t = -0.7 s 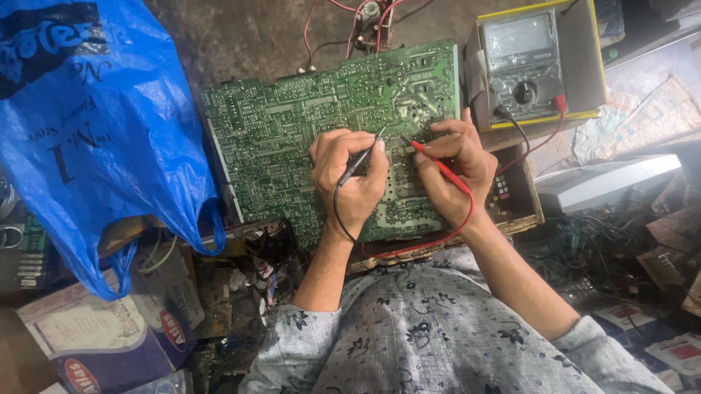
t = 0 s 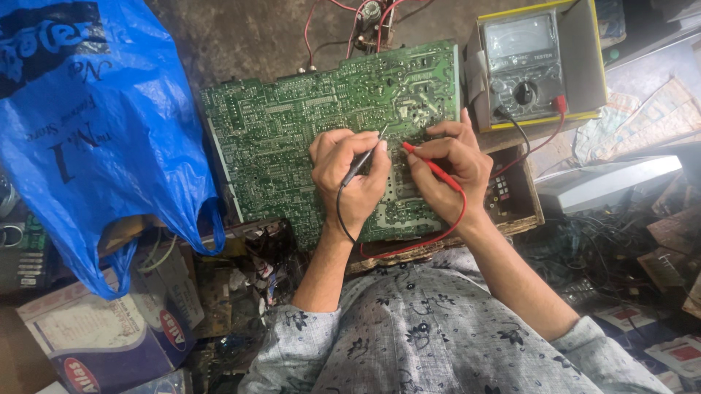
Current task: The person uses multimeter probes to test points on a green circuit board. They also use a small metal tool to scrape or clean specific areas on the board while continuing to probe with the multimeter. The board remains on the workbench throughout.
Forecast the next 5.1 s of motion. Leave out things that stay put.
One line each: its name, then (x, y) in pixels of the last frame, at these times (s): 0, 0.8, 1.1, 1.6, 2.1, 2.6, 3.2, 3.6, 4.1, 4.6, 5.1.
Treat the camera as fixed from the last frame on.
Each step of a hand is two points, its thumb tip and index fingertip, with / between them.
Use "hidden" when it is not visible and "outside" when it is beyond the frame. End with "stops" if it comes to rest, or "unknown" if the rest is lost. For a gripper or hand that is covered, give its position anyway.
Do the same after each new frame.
black multimeter probe: (359, 164) (359, 166) (360, 168) (359, 167) (362, 160) (366, 163) (365, 165) (363, 163) (349, 151) (372, 157) (372, 152)
red multimeter probe: (432, 165) (431, 166) (428, 171) (428, 172) (431, 155) (431, 156) (424, 159) (435, 152) (447, 144) (450, 146) (455, 150)
left hand: (383, 144)/(374, 143) (383, 146)/(375, 145) (382, 146)/(375, 146) (383, 146)/(374, 147) (387, 141)/(376, 134) (388, 144)/(380, 141) (387, 146)/(381, 143) (383, 142)/(377, 137) (371, 130)/(362, 127) (392, 139)/(384, 133) (396, 137)/(387, 128)
right hand: (415, 154)/(420, 153) (413, 155)/(418, 152) (412, 159)/(416, 157) (412, 160)/(417, 157) (420, 149)/(425, 139) (416, 148)/(423, 141) (410, 151)/(415, 144) (421, 145)/(428, 136) (429, 130)/(439, 129) (434, 133)/(442, 133) (438, 135)/(446, 136)

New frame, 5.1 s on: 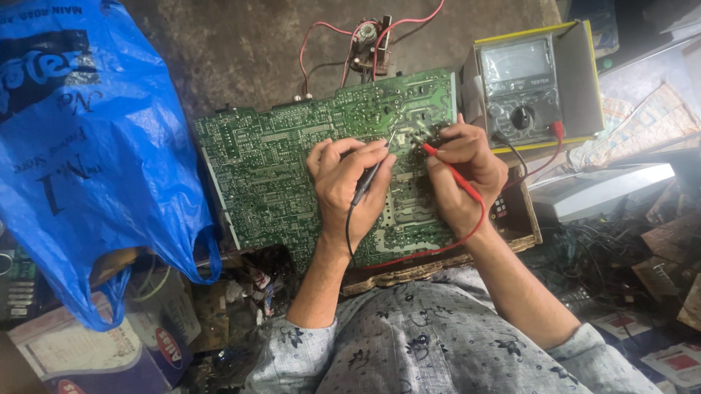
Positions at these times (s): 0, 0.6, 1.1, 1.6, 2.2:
black multimeter probe: (370, 176) (370, 178) (413, 309) (460, 352) (534, 230)
red multimeter probe: (453, 172) (454, 169) (454, 288) (473, 331) (519, 212)
left hand: (394, 160)/(384, 152) (393, 163)/(386, 157) (440, 301)/(425, 273) (444, 333)/(458, 304) outside
right hand: (436, 157)/(444, 159) (439, 152)/(445, 154) (436, 313)/(433, 271) (440, 342)/(454, 315) (515, 207)/(502, 197)

